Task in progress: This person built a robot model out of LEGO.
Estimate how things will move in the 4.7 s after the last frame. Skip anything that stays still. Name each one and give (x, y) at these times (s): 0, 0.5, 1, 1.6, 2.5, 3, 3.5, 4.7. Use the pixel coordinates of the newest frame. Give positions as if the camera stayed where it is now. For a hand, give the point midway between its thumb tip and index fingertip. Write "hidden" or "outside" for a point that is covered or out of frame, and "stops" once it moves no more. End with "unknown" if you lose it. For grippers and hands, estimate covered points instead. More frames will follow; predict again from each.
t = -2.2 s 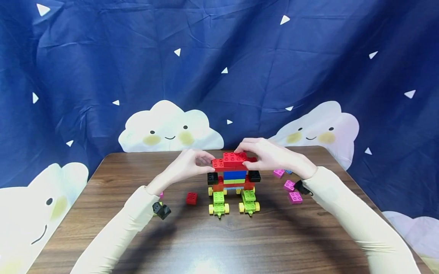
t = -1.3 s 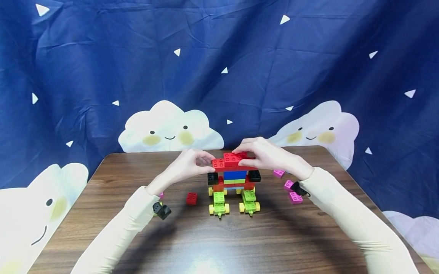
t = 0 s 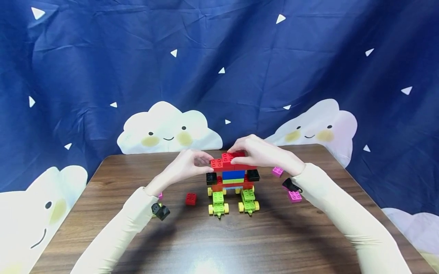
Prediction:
right hand: (235, 160) (234, 160) (234, 161) (244, 159) (241, 158) (237, 160) stops

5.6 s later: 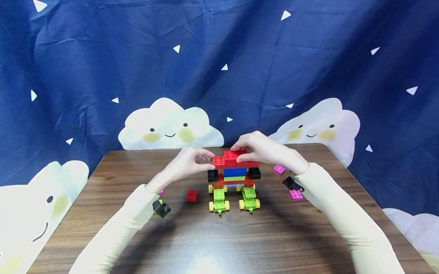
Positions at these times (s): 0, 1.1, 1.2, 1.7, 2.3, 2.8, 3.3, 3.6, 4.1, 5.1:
pink square LEGO brick: (160, 192) (160, 192) (160, 192) (159, 190) (174, 171) (198, 158) (209, 157) (211, 158) stops
left hand: (220, 163) (172, 178) (169, 181) (167, 190) (182, 172) (205, 159) (216, 158) (218, 159) (220, 159) (222, 158)

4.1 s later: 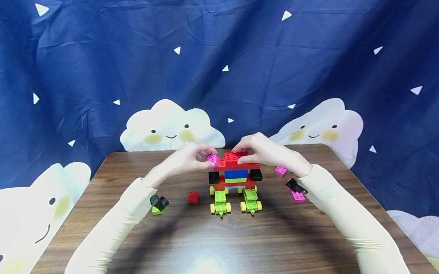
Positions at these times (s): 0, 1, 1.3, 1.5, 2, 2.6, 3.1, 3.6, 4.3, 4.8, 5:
right hand: (240, 159) (240, 159) (240, 159) (240, 159) (240, 159) (240, 159) (240, 159) (241, 159) (251, 154) (272, 155) (281, 161)

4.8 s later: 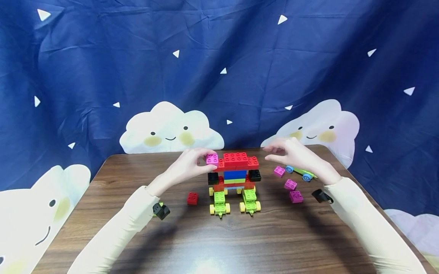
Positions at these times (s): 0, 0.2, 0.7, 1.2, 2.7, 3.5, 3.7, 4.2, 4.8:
pink square LEGO brick: (291, 185) (291, 185) (291, 185) (290, 185) (270, 149) (245, 140) (240, 141) (229, 145) (219, 148)
left hand: (221, 162) (221, 162) (221, 162) (221, 162) (214, 162) stops
right hand: (270, 155) (278, 161) (290, 178) (292, 185) (275, 150) (251, 141) (247, 142) (235, 146) (227, 149)

